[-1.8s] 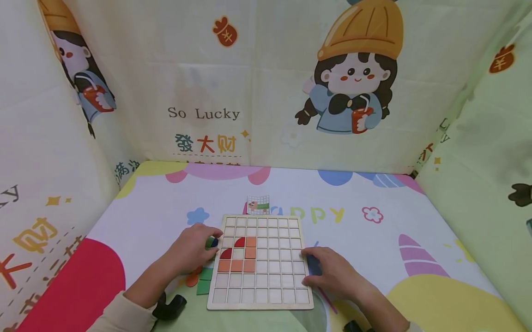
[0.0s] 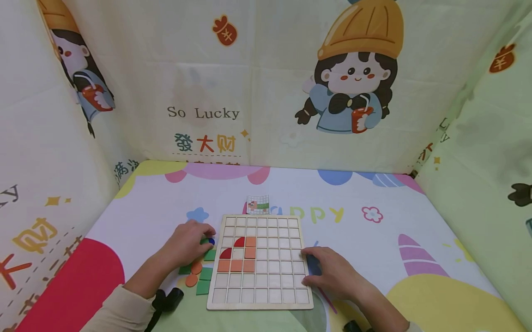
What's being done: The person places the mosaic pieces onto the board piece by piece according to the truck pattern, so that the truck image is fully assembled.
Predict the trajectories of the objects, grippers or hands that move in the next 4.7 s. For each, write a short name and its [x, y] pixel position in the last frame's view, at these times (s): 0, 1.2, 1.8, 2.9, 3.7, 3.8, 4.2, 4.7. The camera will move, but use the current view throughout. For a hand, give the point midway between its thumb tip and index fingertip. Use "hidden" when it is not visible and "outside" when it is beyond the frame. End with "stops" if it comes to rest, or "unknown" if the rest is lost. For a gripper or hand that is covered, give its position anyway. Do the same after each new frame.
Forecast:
white tile with blue semicircle: [211, 242] [212, 243] [213, 242] [222, 241] [235, 247] [237, 248] [238, 251] [238, 253]
left hand: [212, 244] [212, 244] [214, 245] [225, 245] [237, 250] [238, 252] [240, 254] [240, 256]

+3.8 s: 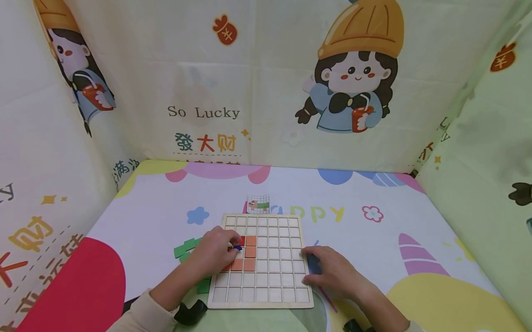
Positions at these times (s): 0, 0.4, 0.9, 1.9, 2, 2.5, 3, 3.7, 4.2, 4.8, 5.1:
left hand: [239, 251] [241, 254] [240, 256] [239, 256] [239, 256] [239, 256] [232, 250] [216, 246] [210, 250] [211, 255] [210, 256]

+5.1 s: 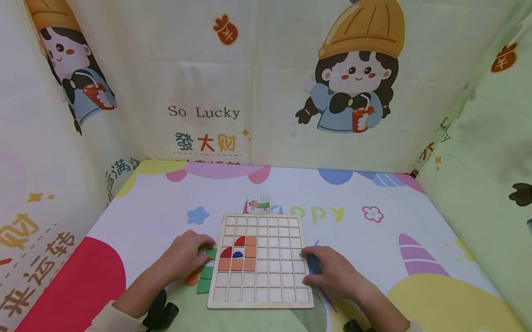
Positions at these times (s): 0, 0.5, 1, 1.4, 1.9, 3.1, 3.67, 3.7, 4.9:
green square tile: [211, 254] [211, 254] [211, 254] [211, 254] [211, 253] [242, 253] [256, 258] [257, 259] [261, 264]
left hand: [210, 256] [211, 256] [210, 257] [210, 256] [209, 256] [240, 256] [254, 261] [255, 262] [259, 267]

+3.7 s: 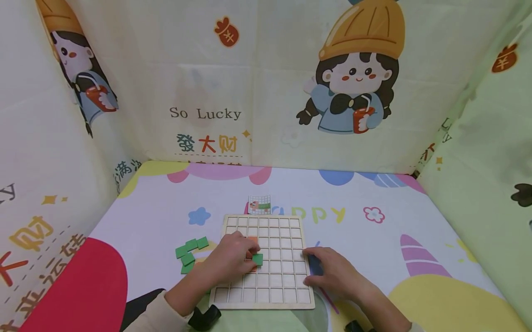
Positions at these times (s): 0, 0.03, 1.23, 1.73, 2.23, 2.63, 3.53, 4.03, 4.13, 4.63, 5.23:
left hand: [255, 262] [256, 263] [260, 267] [262, 267] [259, 266] [252, 261] [210, 251] [199, 248] stops

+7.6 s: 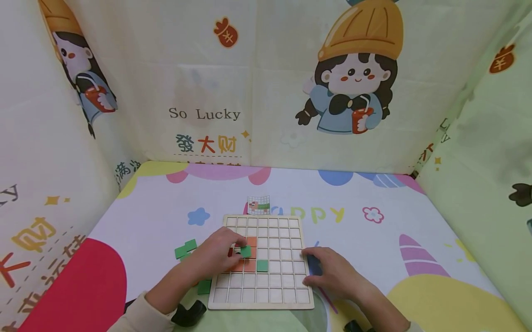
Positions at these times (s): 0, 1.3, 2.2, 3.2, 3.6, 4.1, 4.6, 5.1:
green square tile: [245, 252] [265, 259] [271, 263] [274, 265] stops
left hand: [243, 254] [264, 262] [269, 265] [274, 269] stops

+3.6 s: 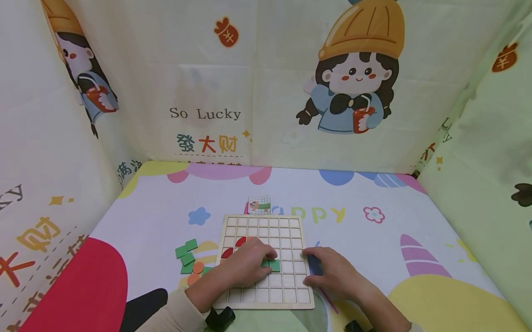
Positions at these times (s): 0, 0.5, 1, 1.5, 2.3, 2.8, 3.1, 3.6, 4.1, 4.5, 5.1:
left hand: [274, 270] [275, 270] [277, 270] [276, 269] [275, 269] [274, 268] [269, 261] [251, 250] [230, 244] [214, 243] [198, 244]

